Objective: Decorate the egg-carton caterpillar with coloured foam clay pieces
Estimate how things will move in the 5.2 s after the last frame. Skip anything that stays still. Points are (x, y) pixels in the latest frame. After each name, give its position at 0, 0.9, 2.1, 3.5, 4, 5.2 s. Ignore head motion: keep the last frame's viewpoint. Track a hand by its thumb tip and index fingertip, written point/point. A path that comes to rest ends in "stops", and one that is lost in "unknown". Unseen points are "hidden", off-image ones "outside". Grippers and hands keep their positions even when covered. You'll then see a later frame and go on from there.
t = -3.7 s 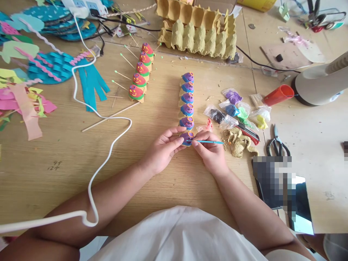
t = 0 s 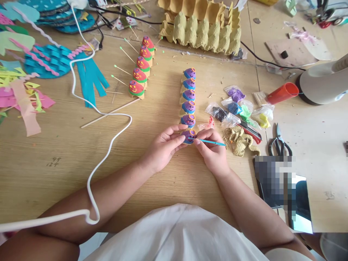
thin blue sculpting tool: (209, 142) (209, 142) (210, 142) (223, 136) (222, 137) (218, 140)
left hand: (187, 135)/(186, 127) (186, 135)/(186, 127) (186, 135)/(186, 127) (183, 140)/(186, 128) (185, 147)/(186, 133) (178, 126)/(178, 120)
right hand: (194, 140)/(199, 141) (193, 140)/(198, 142) (193, 141)/(198, 142) (211, 129)/(213, 134) (208, 130)/(211, 135) (204, 132)/(206, 135)

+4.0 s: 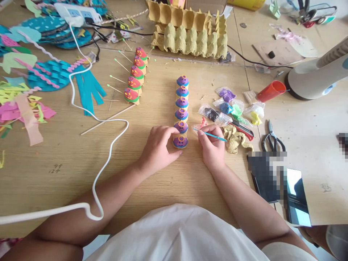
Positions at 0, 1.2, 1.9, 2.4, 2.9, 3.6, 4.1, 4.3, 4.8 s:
purple and blue egg-carton caterpillar: (182, 112) (179, 115) (181, 119) stops
thin blue sculpting tool: (212, 136) (208, 138) (204, 136) (201, 134) stops
left hand: (180, 147)/(180, 134) (171, 127)/(171, 122) (175, 130)/(174, 127) stops
right hand: (199, 129)/(203, 134) (195, 131)/(197, 135) (191, 136)/(195, 137) stops

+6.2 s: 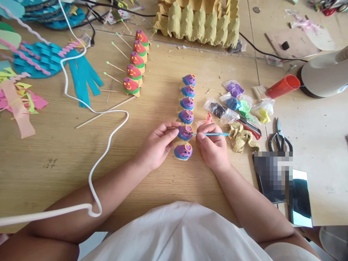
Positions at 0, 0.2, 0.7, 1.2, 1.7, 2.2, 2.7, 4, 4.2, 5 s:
right hand: (198, 134)/(202, 136) (195, 137)/(199, 140) (192, 138)/(196, 141) (193, 138)/(197, 142) (192, 139)/(196, 142) (192, 138)/(196, 142) (192, 138)/(196, 141) (191, 138)/(196, 141) (192, 137)/(196, 141) (201, 131)/(206, 135)

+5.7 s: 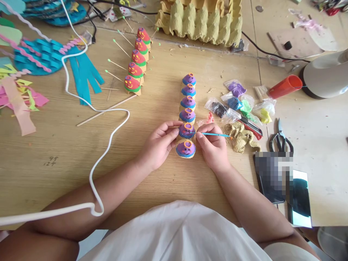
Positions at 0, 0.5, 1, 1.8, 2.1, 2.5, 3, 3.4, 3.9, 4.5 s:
thin blue sculpting tool: (213, 134) (213, 134) (213, 134) (213, 134) (214, 133) (214, 134) (220, 130) (220, 129) (217, 132) (223, 138)
left hand: (182, 128)/(181, 124) (182, 129)/(181, 124) (182, 129)/(181, 124) (182, 129)/(181, 125) (182, 129)/(181, 124) (182, 129)/(181, 125) (178, 135)/(184, 125) (175, 132)/(181, 127) (187, 143)/(187, 135) (180, 134)/(180, 132)
right hand: (196, 132)/(200, 135) (197, 132)/(201, 135) (197, 132)/(200, 135) (199, 132)/(202, 135) (199, 132)/(202, 135) (199, 132)/(203, 135) (209, 126)/(213, 131) (212, 125)/(214, 129) (208, 127)/(207, 131) (204, 131)/(200, 134)

